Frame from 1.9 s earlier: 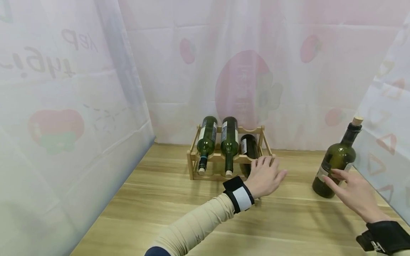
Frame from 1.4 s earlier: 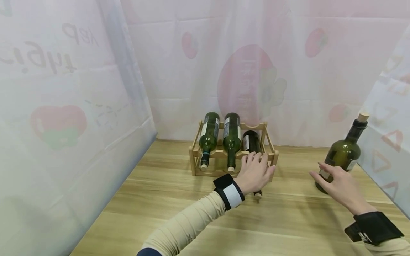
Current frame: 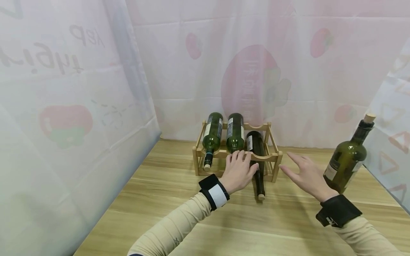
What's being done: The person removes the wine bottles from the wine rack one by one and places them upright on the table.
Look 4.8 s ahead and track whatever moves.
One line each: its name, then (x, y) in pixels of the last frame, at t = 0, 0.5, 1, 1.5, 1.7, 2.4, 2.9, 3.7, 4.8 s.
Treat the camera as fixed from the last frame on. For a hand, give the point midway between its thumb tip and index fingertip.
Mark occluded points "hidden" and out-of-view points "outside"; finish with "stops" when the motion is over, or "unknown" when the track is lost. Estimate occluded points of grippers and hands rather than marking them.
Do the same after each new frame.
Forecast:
left hand: (249, 158) (243, 159) (235, 158) (231, 157) (231, 157) (235, 158) (235, 158) (234, 158) (239, 162)
right hand: (279, 160) (270, 157) (267, 156) (267, 156) (267, 156) (267, 156) (259, 149) (241, 142) (239, 142)

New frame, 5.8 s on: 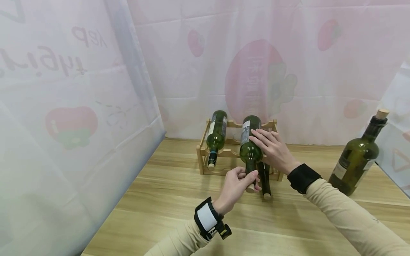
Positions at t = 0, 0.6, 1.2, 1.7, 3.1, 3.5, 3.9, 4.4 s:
green wine bottle with white label: hidden (256, 145) (260, 145) (263, 146) (270, 147) (271, 147) stops

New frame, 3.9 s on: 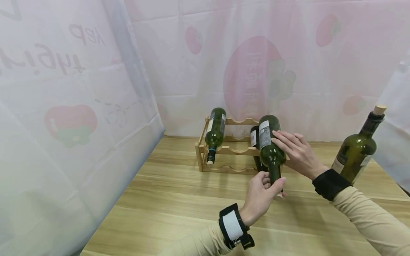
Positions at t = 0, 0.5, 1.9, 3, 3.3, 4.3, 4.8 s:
green wine bottle with white label: (271, 144) (272, 144) (281, 144) (285, 145) (285, 145) (292, 144) (294, 146)
left hand: (276, 177) (278, 177) (284, 180) (280, 178) (284, 179) (284, 173) (286, 168)
right hand: (271, 148) (272, 147) (279, 147) (284, 146) (282, 147) (289, 151) (292, 150)

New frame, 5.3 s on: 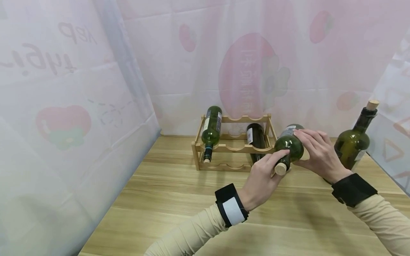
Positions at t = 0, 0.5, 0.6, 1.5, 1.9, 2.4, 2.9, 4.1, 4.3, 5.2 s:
green wine bottle with white label: (290, 144) (293, 147) (294, 148) (299, 152) (300, 153) (302, 153) (303, 154) (312, 158) (313, 158) (316, 159)
left hand: (284, 161) (289, 161) (290, 161) (293, 159) (294, 158) (294, 155) (294, 155) (304, 156) (305, 157) (310, 153)
right hand: (288, 147) (292, 150) (293, 151) (297, 153) (297, 153) (297, 154) (296, 155) (303, 159) (304, 159) (308, 162)

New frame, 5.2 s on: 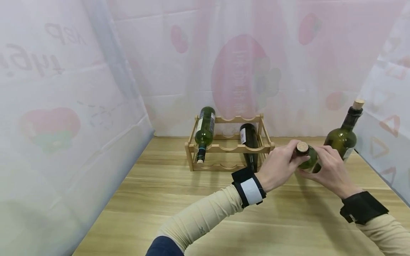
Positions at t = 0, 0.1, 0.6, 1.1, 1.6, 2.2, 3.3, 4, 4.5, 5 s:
left hand: (300, 152) (301, 152) (302, 150) (303, 148) (303, 148) (305, 144) (309, 135) (313, 129) (315, 126) (319, 124)
right hand: (298, 160) (299, 160) (299, 160) (300, 160) (300, 161) (301, 162) (301, 159) (305, 157) (305, 156) (309, 155)

